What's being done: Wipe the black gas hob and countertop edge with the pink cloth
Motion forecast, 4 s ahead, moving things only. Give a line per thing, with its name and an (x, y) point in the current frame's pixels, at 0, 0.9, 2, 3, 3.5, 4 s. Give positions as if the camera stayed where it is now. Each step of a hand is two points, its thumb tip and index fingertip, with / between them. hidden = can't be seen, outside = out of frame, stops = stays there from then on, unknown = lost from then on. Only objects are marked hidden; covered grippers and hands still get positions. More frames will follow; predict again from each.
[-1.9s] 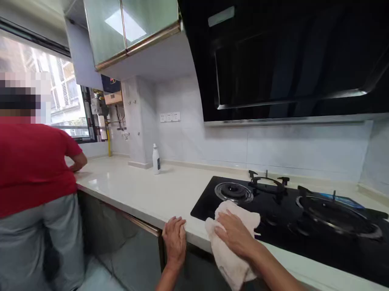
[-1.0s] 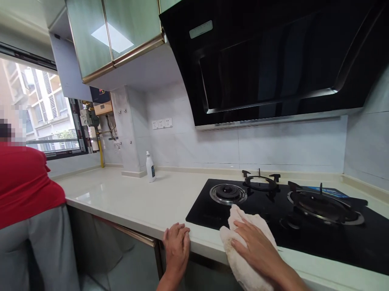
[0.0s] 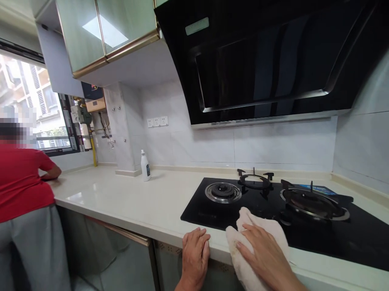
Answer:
pink cloth: (257, 247) (247, 246) hidden (290, 255) (292, 256) (294, 257)
left hand: (205, 242)/(211, 237) (204, 241)/(210, 236) (205, 241)/(212, 238) (205, 243)/(212, 239) (206, 242)/(211, 239) (189, 235)/(194, 232)
right hand: (238, 248)/(239, 234) (225, 257)/(226, 241) unknown

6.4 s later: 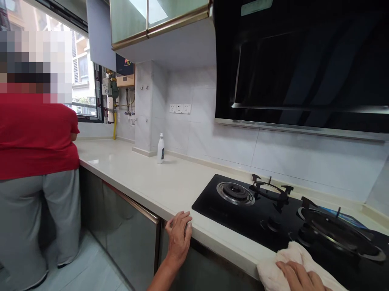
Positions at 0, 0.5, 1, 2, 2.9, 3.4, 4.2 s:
pink cloth: hidden hidden (270, 262) (258, 257) (232, 245) (218, 228) (235, 234)
left hand: (187, 224)/(192, 220) (187, 224)/(193, 219) (187, 225)/(193, 220) (187, 225)/(193, 220) (186, 226)/(192, 220) (183, 222)/(189, 218) (244, 236)/(243, 216)

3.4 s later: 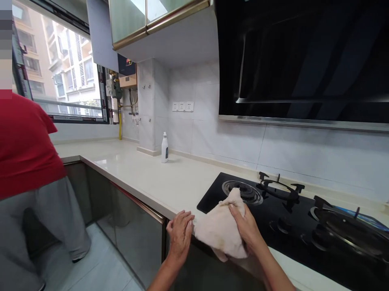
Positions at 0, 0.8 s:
pink cloth: (224, 229) (242, 235)
left hand: (188, 222)/(194, 217) (252, 237)/(250, 216)
right hand: (232, 205)/(230, 203) (259, 228)/(254, 222)

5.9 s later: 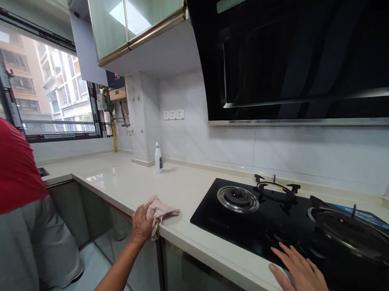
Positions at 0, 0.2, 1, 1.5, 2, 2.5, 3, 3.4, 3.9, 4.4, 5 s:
pink cloth: (158, 213) (165, 212) (214, 239) (225, 239) (200, 212) (184, 210) (184, 212) (184, 212) (184, 217) (186, 220) (192, 224)
left hand: (152, 210)/(153, 202) (163, 203)/(162, 199) (222, 242)/(223, 229) (228, 233)/(227, 221) (203, 204)/(200, 199) (185, 203)/(182, 197) (186, 208)/(183, 201) (186, 210)/(183, 203) (185, 216)/(182, 207) (185, 220)/(184, 211) (191, 222)/(192, 214)

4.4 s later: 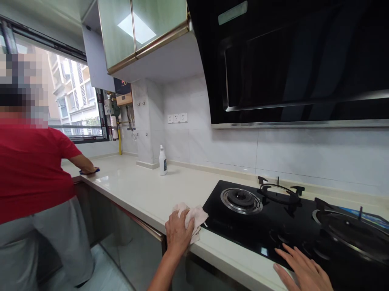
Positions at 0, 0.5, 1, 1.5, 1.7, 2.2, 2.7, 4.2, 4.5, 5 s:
pink cloth: (190, 220) (196, 225) (205, 230) (207, 224) (205, 220) (199, 215) (197, 213) (196, 217) (193, 214) (182, 213)
left hand: (190, 220)/(189, 211) (195, 222)/(196, 214) (205, 224)/(204, 214) (208, 215)/(207, 208) (206, 212)/(204, 205) (199, 207)/(197, 201) (198, 205)/(196, 200) (195, 210)/(195, 204) (192, 208)/(191, 202) (182, 211)/(180, 205)

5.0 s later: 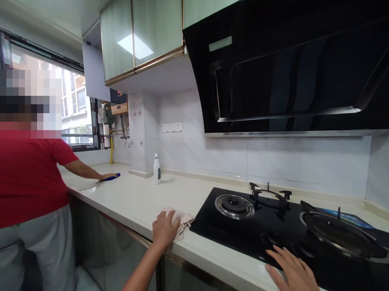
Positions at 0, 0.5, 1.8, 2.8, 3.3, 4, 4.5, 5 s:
pink cloth: (177, 222) (186, 234) (252, 269) stops
left hand: (177, 219)/(175, 214) (191, 235)/(188, 221) (255, 257)/(257, 241) (225, 239)/(221, 233) stops

